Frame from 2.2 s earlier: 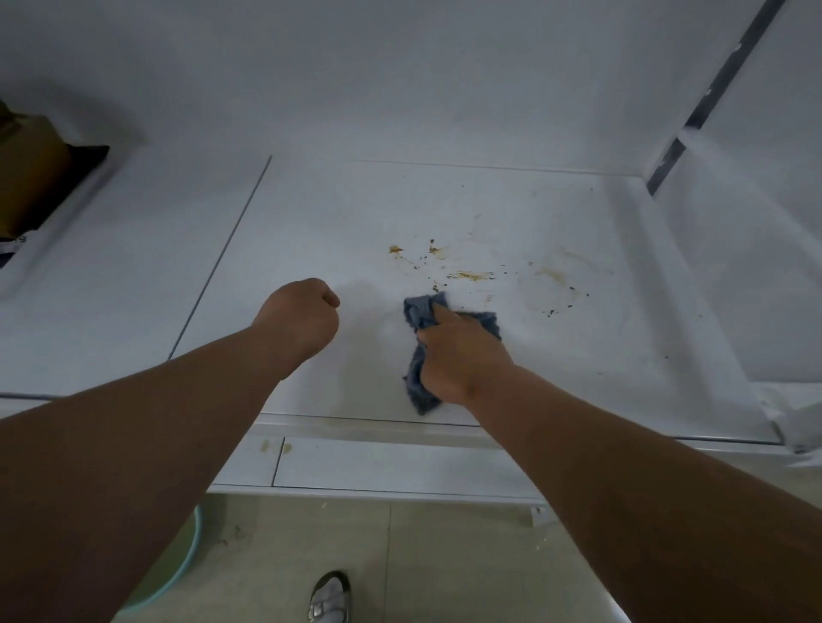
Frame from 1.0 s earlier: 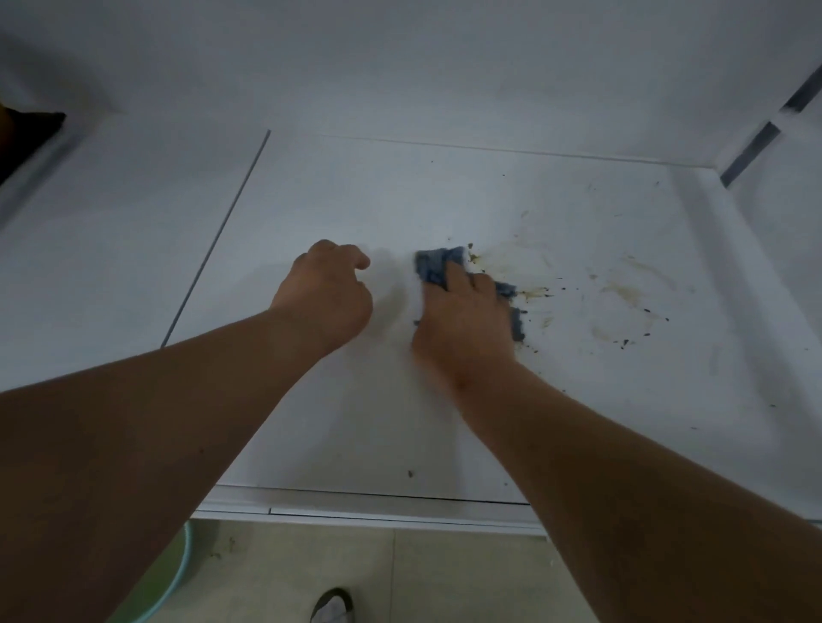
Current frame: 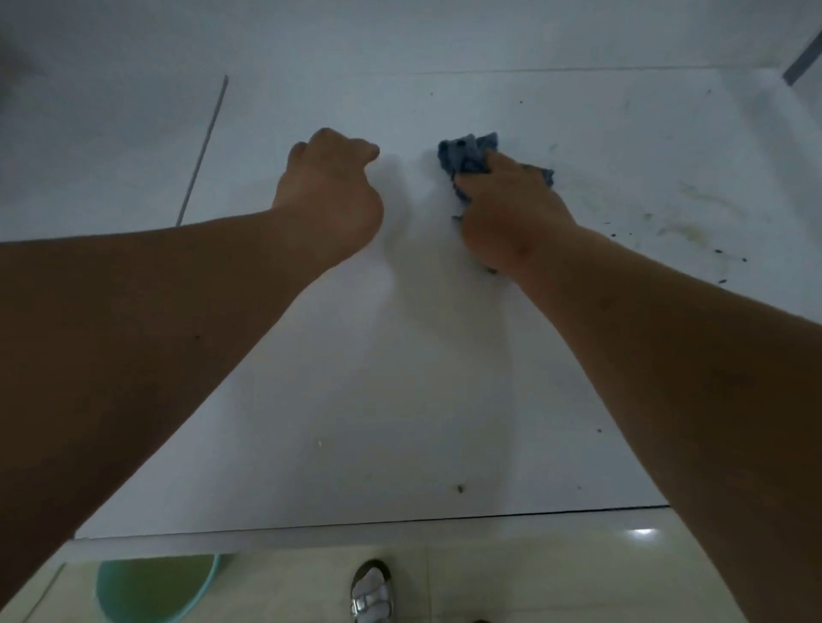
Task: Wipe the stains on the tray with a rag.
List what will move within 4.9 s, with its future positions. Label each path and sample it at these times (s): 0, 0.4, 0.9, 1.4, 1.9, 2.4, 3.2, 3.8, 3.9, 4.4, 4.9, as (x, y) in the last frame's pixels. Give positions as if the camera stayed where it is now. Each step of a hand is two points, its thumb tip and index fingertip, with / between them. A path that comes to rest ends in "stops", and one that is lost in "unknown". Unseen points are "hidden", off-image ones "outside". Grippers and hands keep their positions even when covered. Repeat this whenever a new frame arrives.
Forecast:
blue rag: (475, 159) (411, 156) (400, 134) (366, 120) (416, 89) (510, 65) (519, 93) (574, 99) (567, 97) (618, 98) (684, 78)
left hand: (349, 186)/(368, 138) (360, 174)/(380, 143) (370, 136)/(386, 111) (345, 126)/(357, 105) (359, 106)/(372, 77) (430, 79)/(436, 43) (508, 73)/(510, 54) (566, 86)/(569, 62) (568, 85)/(573, 58) (603, 78)/(616, 59) (629, 86)/(625, 79)
right hand: (469, 213)/(461, 172) (412, 208)/(398, 159) (398, 183)/(388, 164) (369, 169)/(354, 146) (412, 124)/(404, 109) (506, 113)/(504, 87) (512, 144)/(503, 113) (569, 145)/(556, 112) (556, 139)/(534, 100) (599, 131)/(597, 85) (661, 119)/(656, 115)

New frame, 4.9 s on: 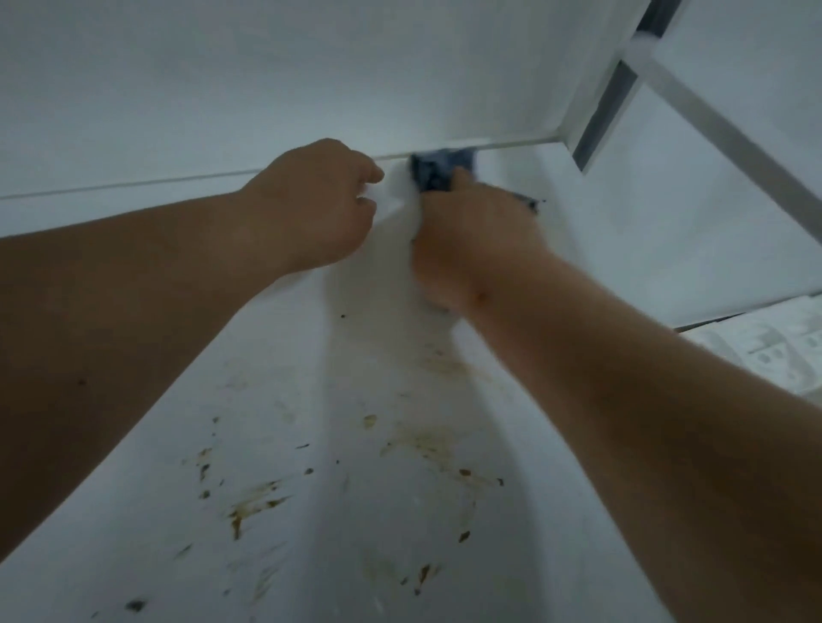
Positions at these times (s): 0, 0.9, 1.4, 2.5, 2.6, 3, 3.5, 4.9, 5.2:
blue rag: (447, 172) (422, 170) (494, 181) (353, 258) (320, 282) (300, 272) (270, 362) outside outside
left hand: (372, 192)/(377, 174) (357, 203)/(356, 186) (307, 222)/(321, 204) (291, 246)/(293, 240) (259, 249)/(265, 239) (63, 323)/(119, 295) outside/(60, 388) outside outside
right hand: (427, 227)/(432, 213) (423, 223)/(400, 179) (457, 233)/(472, 182) (309, 332)/(312, 254) (321, 349)/(295, 275) (299, 335)/(292, 280) (298, 433)/(264, 363) outside outside

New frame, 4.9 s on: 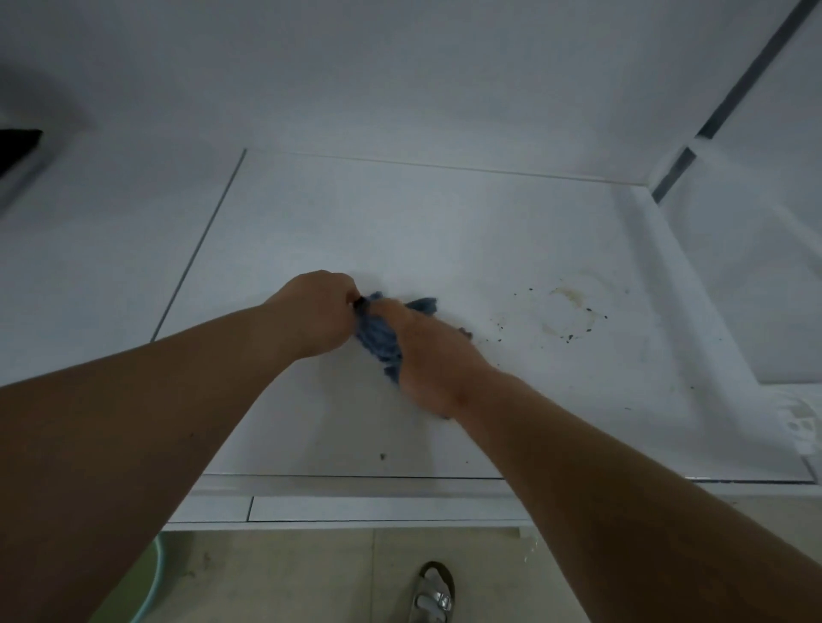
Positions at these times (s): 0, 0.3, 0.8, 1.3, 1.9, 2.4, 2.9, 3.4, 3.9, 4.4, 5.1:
blue rag: (383, 334) (407, 354) (385, 400) (343, 451) (366, 463) (515, 513) (553, 448) (576, 472) (550, 487) (549, 476) (478, 409)
left hand: (346, 306)/(353, 297) (349, 326)/(359, 303) (326, 360)/(346, 333) (339, 366)/(353, 350) (362, 398)/(368, 375) (445, 416)/(437, 392) (496, 435)/(501, 407) (546, 404)/(514, 387) (516, 434)/(494, 424) (558, 362)/(539, 380) (447, 393)/(442, 393)
right hand: (393, 360)/(370, 296) (427, 364)/(392, 320) (417, 418)/(370, 370) (372, 464)/(321, 433) (392, 478)/(341, 458) (532, 484)/(488, 475) (563, 404)/(526, 406) (597, 400)/(610, 412) (604, 383)/(581, 384) (619, 386)/(573, 385) (487, 489)/(469, 457)

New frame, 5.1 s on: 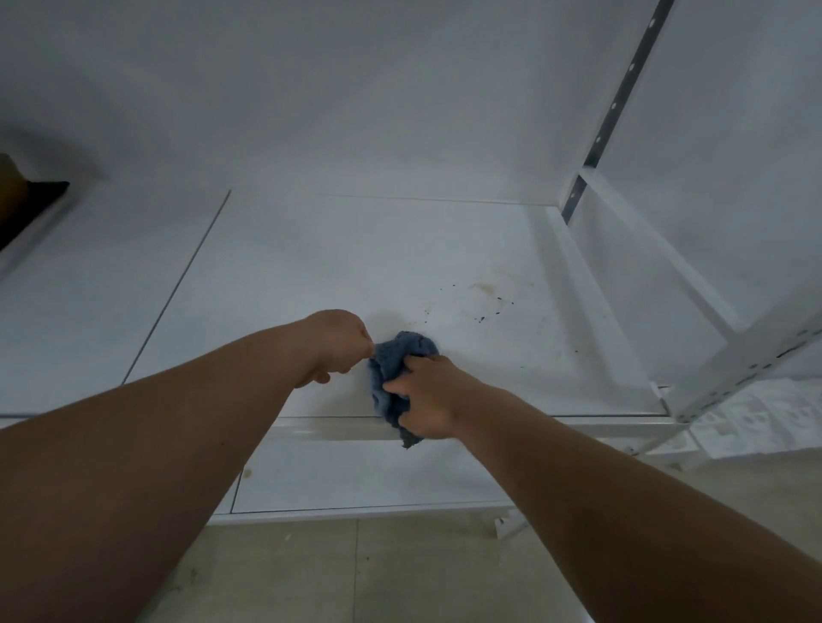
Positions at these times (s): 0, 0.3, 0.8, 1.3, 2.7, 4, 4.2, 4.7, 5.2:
blue rag: (398, 366) (373, 354) (423, 299) (394, 289) (481, 332) (511, 357) (493, 371) (571, 363) (615, 365)
left hand: (366, 346)/(367, 351) (348, 332)/(357, 318) (361, 315)/(366, 294) (367, 311)/(375, 293) (414, 337)/(417, 322) (443, 360)/(432, 350) (451, 362)/(446, 350) (499, 362)/(490, 340) (532, 359)/(524, 338)
right hand: (403, 422)/(394, 404) (371, 403)/(343, 365) (411, 327)/(405, 305) (375, 330)/(362, 302) (470, 357)/(460, 335) (517, 395)/(509, 395) (469, 420)/(453, 376) (555, 397)/(547, 364) (599, 401)/(584, 362)

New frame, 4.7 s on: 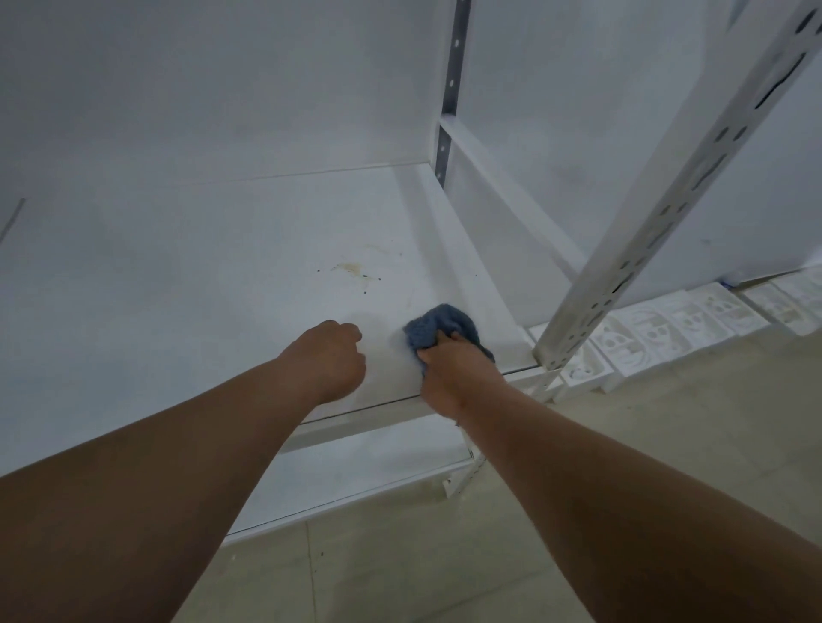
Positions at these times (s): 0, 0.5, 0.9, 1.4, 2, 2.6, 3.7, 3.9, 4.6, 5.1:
blue rag: (442, 331) (485, 324) (423, 325) (497, 315) (481, 283) (451, 274) (358, 288) (327, 279) (326, 253) (323, 254)
left hand: (360, 348)/(355, 324) (398, 337)/(394, 314) (384, 328)/(380, 313) (404, 323)/(399, 303) (361, 308)/(360, 293) (334, 308)/(343, 301) (300, 303)/(296, 308) (286, 297)/(284, 311) (290, 287)/(281, 301) (288, 276)/(279, 286)
right hand: (427, 372)/(421, 336) (473, 365)/(457, 327) (407, 383)/(391, 330) (466, 365)/(466, 312) (467, 318)/(457, 281) (440, 310)/(425, 273) (356, 342)/(343, 321) (317, 327)/(296, 305) (321, 291)/(299, 274) (308, 297)/(288, 282)

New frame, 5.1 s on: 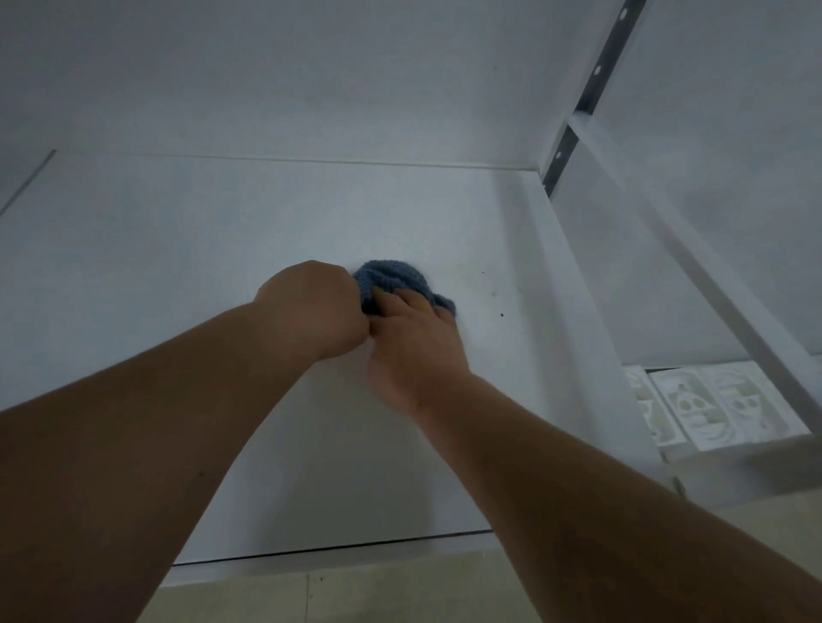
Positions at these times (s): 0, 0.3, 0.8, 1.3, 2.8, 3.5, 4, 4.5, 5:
blue rag: (396, 283) (476, 269) (478, 286) (517, 309) (525, 299) (452, 251) (365, 250) (493, 224) (555, 258)
left hand: (345, 305)/(332, 321) (367, 302)/(342, 316) (424, 311)/(418, 301) (468, 320)/(462, 302) (439, 304)/(446, 289) (341, 276)/(349, 258) (328, 264)/(331, 244) (433, 247)/(438, 228) (435, 257)/(443, 236)
right hand: (366, 340)/(343, 311) (460, 313)/(442, 269) (459, 334)/(442, 294) (460, 355)/(453, 317) (508, 347)/(486, 298) (436, 296)/(412, 254) (330, 298)/(317, 263) (471, 260)/(460, 226) (526, 299)/(523, 280)

